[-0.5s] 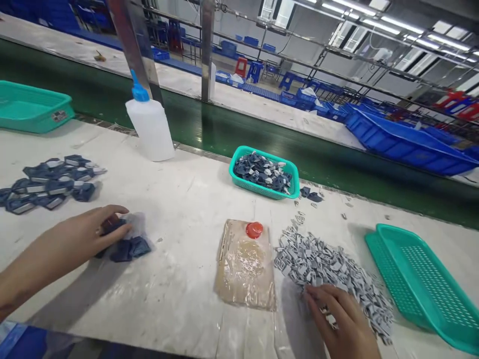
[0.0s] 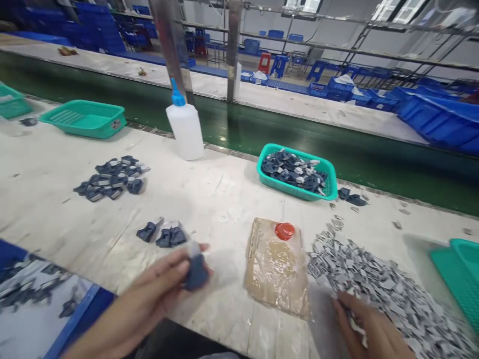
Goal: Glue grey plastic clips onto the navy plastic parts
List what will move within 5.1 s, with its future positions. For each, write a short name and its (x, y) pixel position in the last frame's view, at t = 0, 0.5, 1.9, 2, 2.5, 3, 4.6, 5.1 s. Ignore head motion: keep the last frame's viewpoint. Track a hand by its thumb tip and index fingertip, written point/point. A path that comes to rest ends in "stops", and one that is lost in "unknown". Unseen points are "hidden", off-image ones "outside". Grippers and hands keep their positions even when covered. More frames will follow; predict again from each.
navy plastic part with grey tip: (195, 269) (233, 312) (216, 304) (216, 303) (215, 302) (213, 306) hidden (116, 198)
left hand: (193, 259)/(202, 249) (230, 297)/(234, 287) (215, 297)/(219, 283) (214, 295)/(221, 282) (214, 292)/(224, 281) (214, 299)/(221, 288) unknown
right hand: (332, 314)/(332, 297) (335, 349)/(326, 326) (285, 253)/(286, 253) (285, 252)/(285, 252) (280, 255)/(279, 253) (290, 256)/(291, 251) unknown

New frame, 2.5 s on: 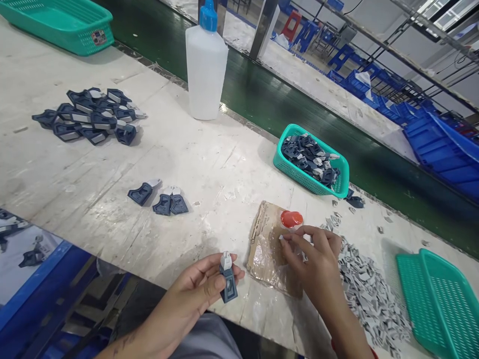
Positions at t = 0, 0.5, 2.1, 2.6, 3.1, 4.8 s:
navy plastic part with grey tip: (228, 281) (229, 287) hidden (111, 141) hidden hidden
navy plastic part with grey tip: (178, 203) (178, 203) (178, 203) (178, 203) (175, 206) (225, 287)
small grey plastic clip: (281, 237) (301, 241) hidden hidden hidden hidden
right hand: (287, 240)/(286, 239) (303, 245)/(305, 240) unknown

